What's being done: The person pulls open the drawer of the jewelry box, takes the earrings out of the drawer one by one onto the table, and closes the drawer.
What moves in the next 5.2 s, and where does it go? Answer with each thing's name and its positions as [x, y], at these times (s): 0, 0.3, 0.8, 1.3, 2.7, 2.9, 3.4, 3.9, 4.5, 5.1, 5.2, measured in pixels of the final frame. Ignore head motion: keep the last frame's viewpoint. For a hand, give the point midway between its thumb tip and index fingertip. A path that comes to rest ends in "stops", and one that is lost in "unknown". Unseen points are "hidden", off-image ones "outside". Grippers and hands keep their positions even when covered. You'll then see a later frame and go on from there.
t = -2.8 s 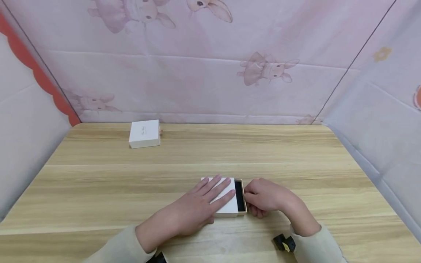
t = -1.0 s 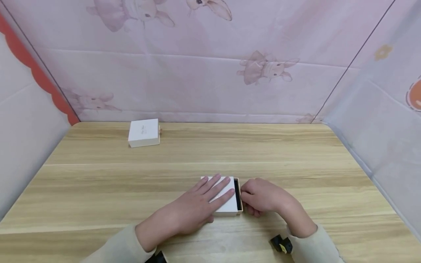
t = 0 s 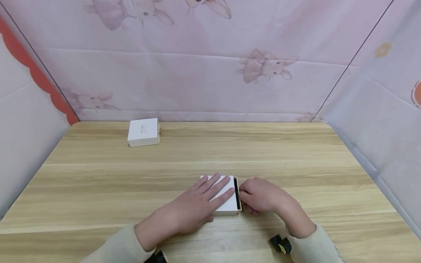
white jewelry box with sliding drawer: [220, 194] [220, 193] [219, 194] [218, 194] [217, 194] [217, 194] [217, 194] [212, 197] stops
right hand: [239, 200] [238, 199] [238, 199] [236, 199] [234, 200] [234, 200] [233, 200] [234, 200] [238, 184] [200, 159] [191, 153]

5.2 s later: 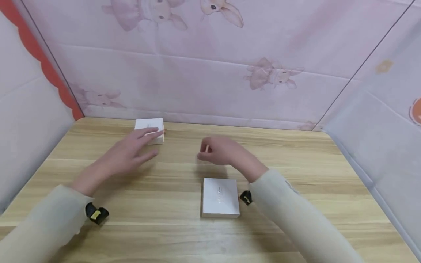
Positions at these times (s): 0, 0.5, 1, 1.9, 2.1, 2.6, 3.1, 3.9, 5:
white jewelry box with sliding drawer: [149, 131] [149, 130] [150, 131] [154, 132] [158, 133] [166, 136] [176, 139] [194, 145] [214, 155]
left hand: [158, 143] [148, 130] [150, 132] [154, 132] [158, 133] [166, 136] [175, 140] [193, 147] [213, 160]
right hand: [197, 155] [161, 135] [150, 134] [160, 141] [165, 143] [174, 146] [184, 147] [203, 151] [223, 158]

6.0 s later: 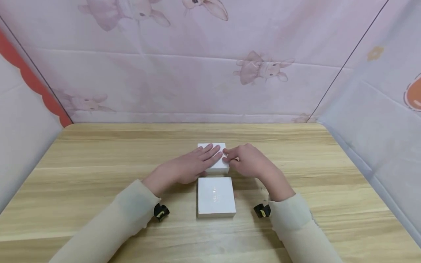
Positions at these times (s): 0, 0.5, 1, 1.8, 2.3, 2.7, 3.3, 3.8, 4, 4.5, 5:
right hand: [224, 161] [224, 160] [226, 151] [225, 161] stops

